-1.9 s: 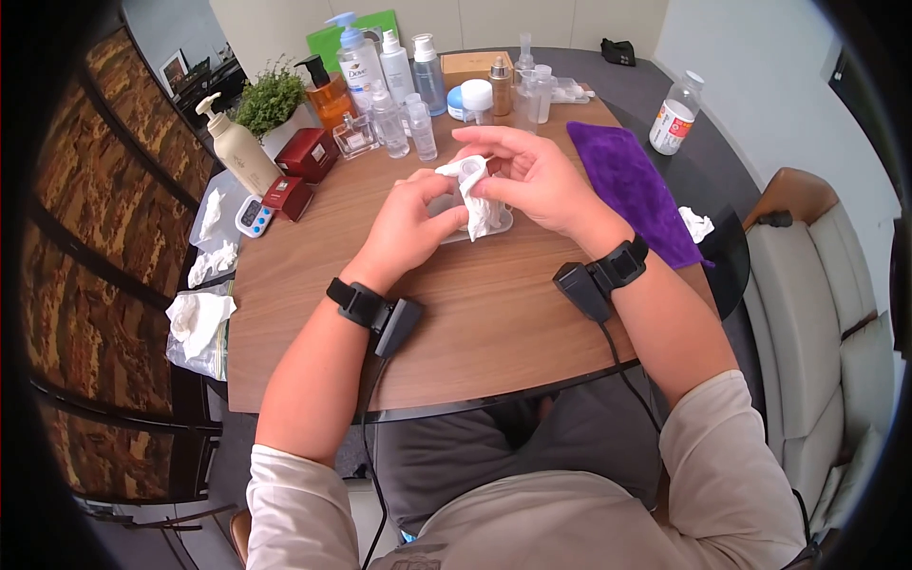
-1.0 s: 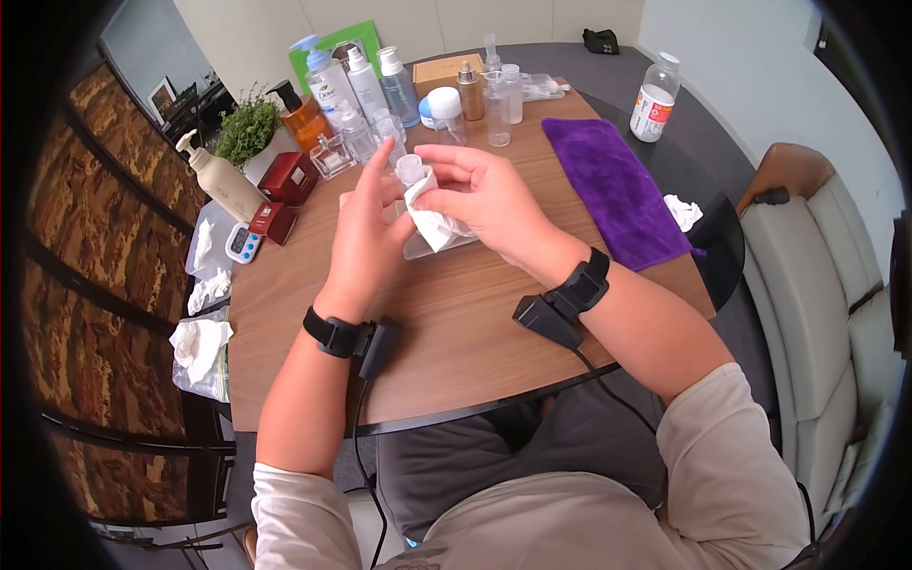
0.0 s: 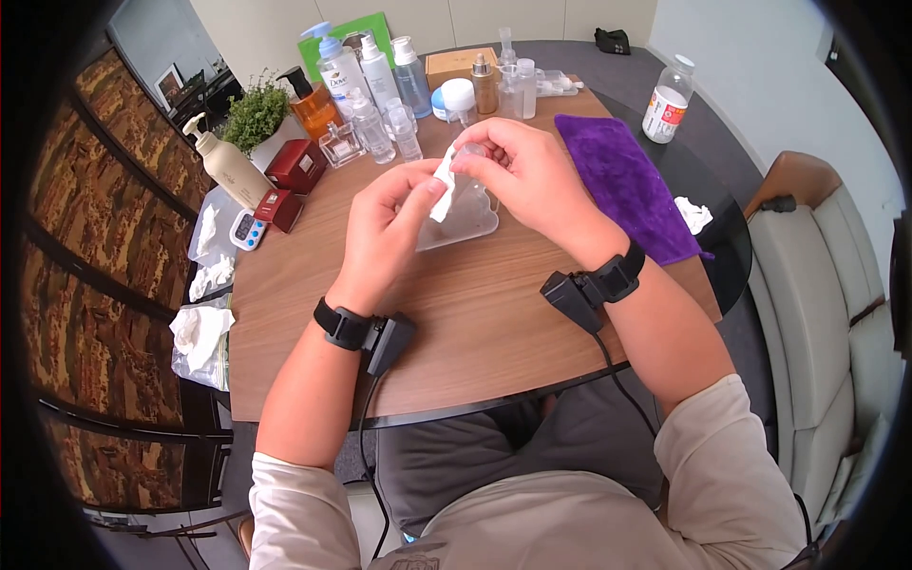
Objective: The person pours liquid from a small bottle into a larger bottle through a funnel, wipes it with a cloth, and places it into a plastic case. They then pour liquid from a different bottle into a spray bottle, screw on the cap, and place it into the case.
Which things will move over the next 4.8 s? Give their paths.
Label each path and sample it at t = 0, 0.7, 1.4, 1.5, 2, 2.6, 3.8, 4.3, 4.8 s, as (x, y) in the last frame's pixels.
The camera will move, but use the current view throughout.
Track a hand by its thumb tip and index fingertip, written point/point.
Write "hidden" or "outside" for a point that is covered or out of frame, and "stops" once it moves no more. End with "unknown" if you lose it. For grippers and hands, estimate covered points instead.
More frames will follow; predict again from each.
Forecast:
small clear capped bottle: (466, 157) (471, 155) (434, 164) (438, 162) (428, 177) (466, 190) (467, 191) (473, 169) (458, 156)
white tissue: (443, 188) (435, 204) (397, 161) (398, 166) (395, 169) (439, 202) (442, 213) (436, 198) (430, 188)
left hand: (446, 191)/(445, 184) (427, 184)/(449, 172) (373, 153)/(386, 138) (371, 155)/(389, 144) (388, 160)/(397, 142) (454, 221)/(454, 172) (458, 218)/(459, 190) (411, 169)/(446, 165) (416, 173)/(436, 160)
right hand: (455, 164)/(461, 151) (487, 146)/(480, 129) (441, 171)/(451, 168) (439, 176)/(451, 166) (446, 199)/(452, 177) (468, 200)/(465, 186) (467, 189)/(466, 176) (470, 176)/(473, 158) (473, 151)/(487, 153)

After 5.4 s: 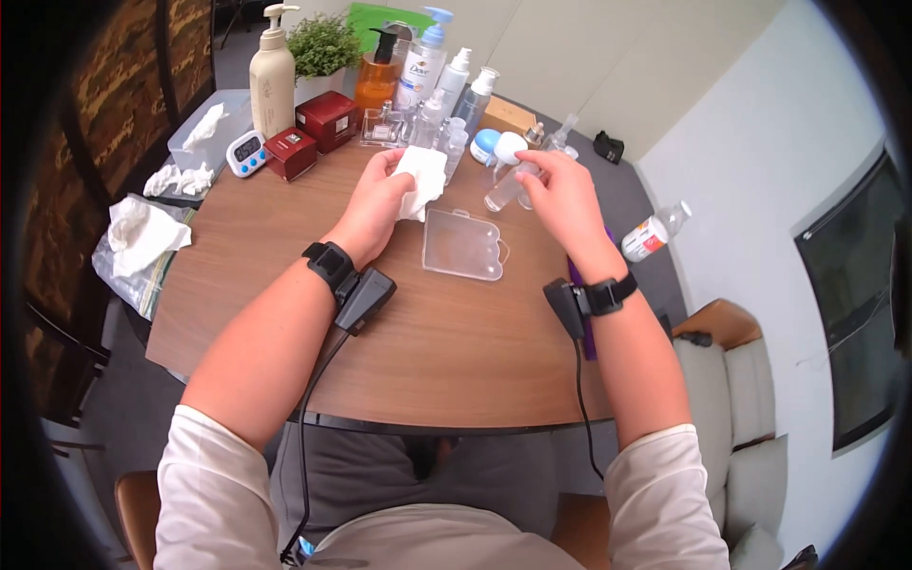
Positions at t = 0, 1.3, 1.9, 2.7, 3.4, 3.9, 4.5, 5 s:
small clear capped bottle: (510, 187) (481, 169) stops
white tissue: (420, 180) (585, 218) (578, 210) stops
left hand: (415, 170)/(413, 150) (428, 171)/(428, 174) (423, 170)/(426, 188) (428, 169)/(418, 203) (416, 189)/(425, 168) (386, 185)/(409, 142) (405, 206)/(422, 153) (388, 192)/(392, 161)
right hand: (523, 177)/(522, 159) (604, 209)/(606, 215) (571, 232)/(567, 247) (507, 251)/(508, 245) (516, 243)/(518, 245) stops

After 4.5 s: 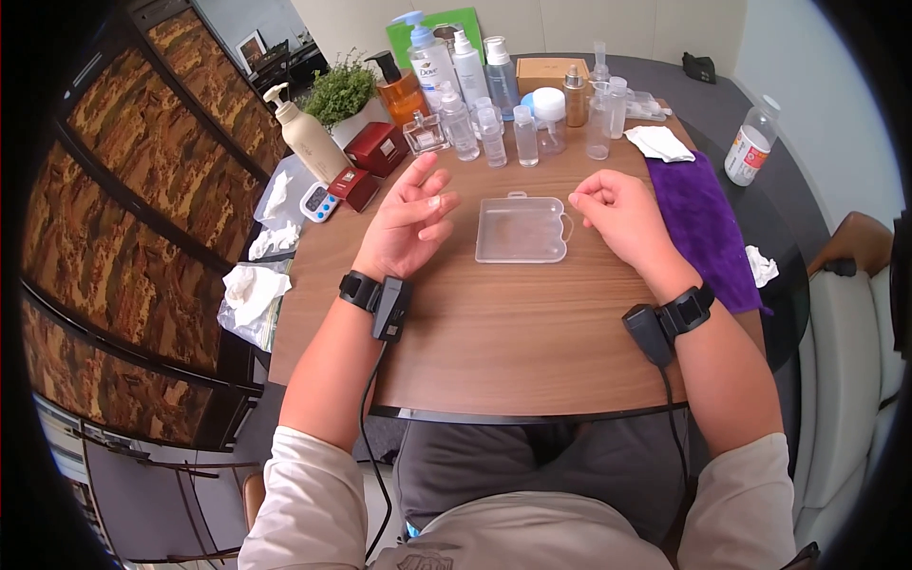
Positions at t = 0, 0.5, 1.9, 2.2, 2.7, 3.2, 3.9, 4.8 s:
clear spray bottle: (460, 131) (460, 131) (460, 131) (460, 131) (460, 131) (460, 131) (438, 141) (413, 147)
spray nozzle with tube: (447, 97) (447, 97) (447, 97) (447, 97) (447, 97) (447, 97) (422, 108) (401, 117)
left hand: (432, 206)/(431, 152) (425, 197)/(418, 168) (410, 193)/(404, 178) (411, 193)/(405, 178) (427, 190)/(428, 176) (452, 138)/(424, 118) (443, 142)/(415, 133) (503, 179)/(504, 135)

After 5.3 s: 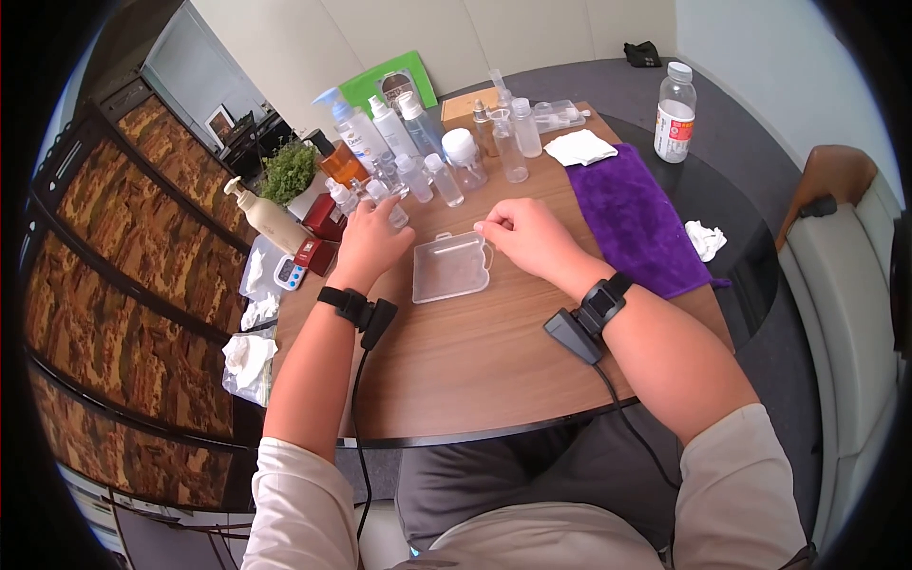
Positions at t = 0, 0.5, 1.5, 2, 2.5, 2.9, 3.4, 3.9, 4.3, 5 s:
wide clear bottle: (469, 171) (469, 171) (469, 171) (468, 174) (466, 177) (453, 204) (374, 241) (376, 243) (387, 246) (393, 244)
white pump cap with tube: (459, 145) (459, 145) (459, 145) (459, 145) (454, 152) (443, 176) (366, 220) (353, 231) (364, 213) (515, 194)
left hand: (402, 229)/(394, 199) (417, 267)/(397, 234) (424, 317)/(409, 238) (424, 318)/(411, 243) (424, 319)/(413, 245) (422, 317)/(407, 242) (389, 256)/(368, 256) (387, 261)/(373, 258) (393, 269)/(379, 262) (403, 271)/(394, 235)
right hand: (478, 227)/(489, 236) (480, 229)/(490, 235) (432, 226)/(444, 197) (420, 210)/(432, 191) (452, 167)/(446, 147) (430, 188)/(432, 161) (343, 238)/(372, 209) (346, 252)/(332, 222) (368, 227)/(345, 215) (515, 213)/(497, 164)

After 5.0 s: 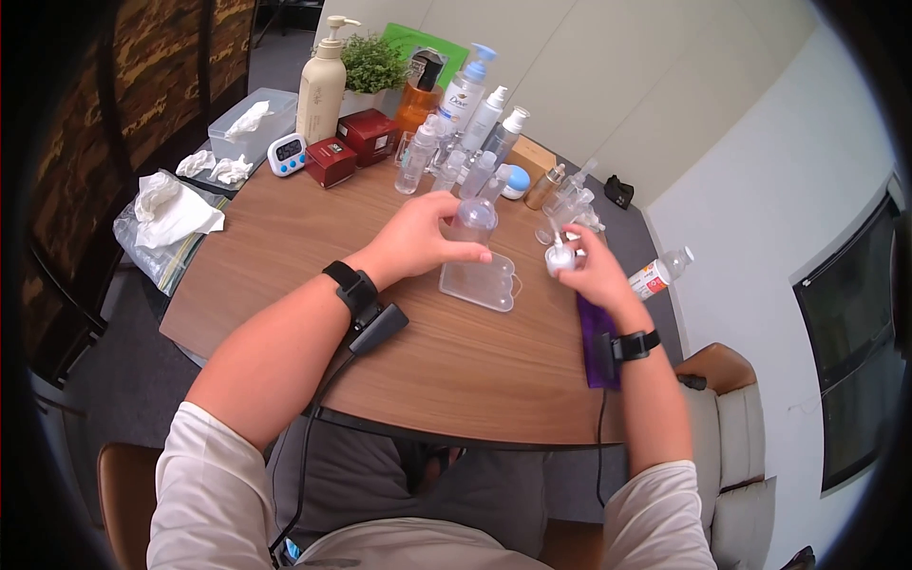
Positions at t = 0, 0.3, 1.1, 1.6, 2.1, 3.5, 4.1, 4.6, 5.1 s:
clear spray bottle: (415, 164) (415, 164) (415, 164) (415, 164) (408, 183) (444, 213) stops
wide clear bottle: (472, 228) (474, 263) stops
spray nozzle with tube: (429, 128) (429, 128) (429, 128) (429, 128) (413, 147) (462, 183) (463, 173) (466, 166) (487, 144)
left hand: (486, 263)/(479, 222) (471, 295)/(476, 247) (436, 199)/(439, 183) (426, 182)/(413, 166) (428, 194)/(408, 175) (454, 227)/(452, 203) (456, 225)/(450, 201) (453, 227)/(445, 198) (455, 227)/(445, 194)
right hand: (558, 273)/(563, 228) (568, 255)/(591, 232) (538, 247)/(530, 249) (535, 250)/(528, 251) (531, 252)/(524, 251) (453, 190)/(458, 173) (457, 186)/(452, 142) (457, 174)/(457, 129) (477, 162)/(487, 106)

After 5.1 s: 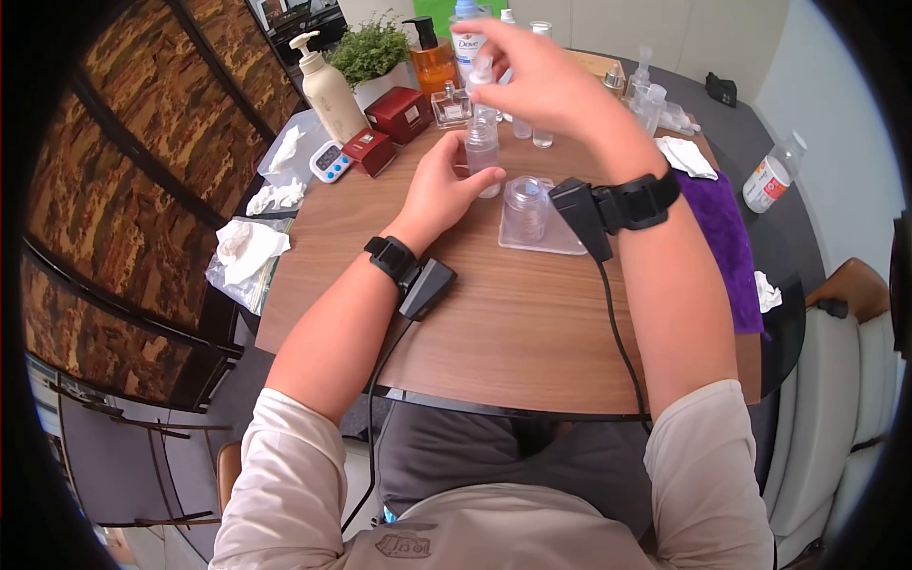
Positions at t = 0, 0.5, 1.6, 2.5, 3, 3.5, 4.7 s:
clear spray bottle: (483, 157) (482, 157) (442, 131) (433, 120) (436, 124) (433, 122) (454, 113)
spray nozzle with tube: (482, 74) (491, 66) (500, 48) (492, 47) (766, 148) (688, 178) (662, 150)
right hand: (473, 98)/(456, 37) (484, 84)/(465, 20) (500, 73)/(476, 21) (497, 79)/(478, 21) (754, 149)/(766, 103) (693, 188)/(680, 149) (547, 194)/(550, 161)

